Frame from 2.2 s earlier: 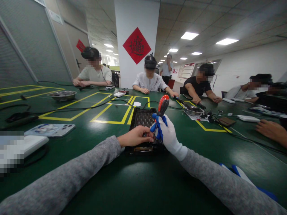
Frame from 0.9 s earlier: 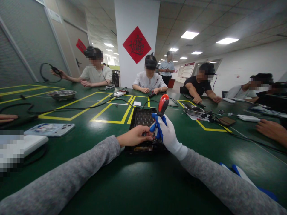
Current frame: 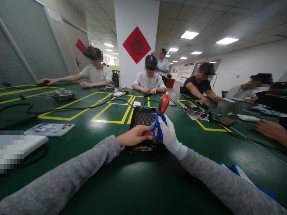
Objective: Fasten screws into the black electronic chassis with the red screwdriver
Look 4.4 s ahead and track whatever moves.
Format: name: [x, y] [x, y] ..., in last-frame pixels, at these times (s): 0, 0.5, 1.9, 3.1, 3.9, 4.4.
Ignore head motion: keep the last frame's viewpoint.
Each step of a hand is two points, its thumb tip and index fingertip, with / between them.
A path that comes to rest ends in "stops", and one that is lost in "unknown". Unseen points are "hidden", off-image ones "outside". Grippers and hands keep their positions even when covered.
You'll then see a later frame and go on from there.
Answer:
red and black screwdriver: [161, 110] [160, 111] [160, 110] [160, 110] [155, 91] [119, 112]
left hand: [154, 139]/[152, 139] [154, 139]/[154, 140] [154, 139]/[154, 140] [154, 139]/[154, 140] [142, 115]/[137, 125] [118, 123]/[115, 129]
right hand: [159, 117]/[155, 117] [160, 117]/[155, 116] [160, 117]/[155, 117] [160, 117]/[156, 118] [164, 105]/[166, 101] [160, 115]/[164, 119]

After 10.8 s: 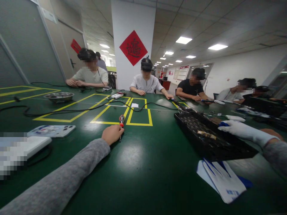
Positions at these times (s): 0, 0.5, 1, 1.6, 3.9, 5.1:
red and black screwdriver: [122, 122] [123, 121] [123, 121] [124, 121] [163, 127] [163, 127]
black electronic chassis: hidden [157, 132] [149, 136] stops
small tan circuit board: hidden [157, 133] [150, 137] [149, 135] [149, 135] [146, 128]
left hand: [124, 129]/[120, 133] [125, 128]/[122, 132] [125, 127]/[122, 132] [125, 127]/[122, 132] [134, 125]/[136, 118] [134, 124]/[135, 117]

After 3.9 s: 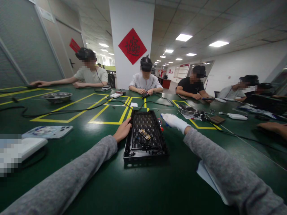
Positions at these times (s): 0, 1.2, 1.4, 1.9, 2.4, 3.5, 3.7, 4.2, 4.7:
small tan circuit board: [145, 134] [142, 128] [141, 134] [137, 150] stops
right hand: [162, 116]/[163, 119] [144, 126]/[148, 127] [145, 131]/[146, 132] [143, 149]/[142, 146] [142, 150]/[142, 148] stops

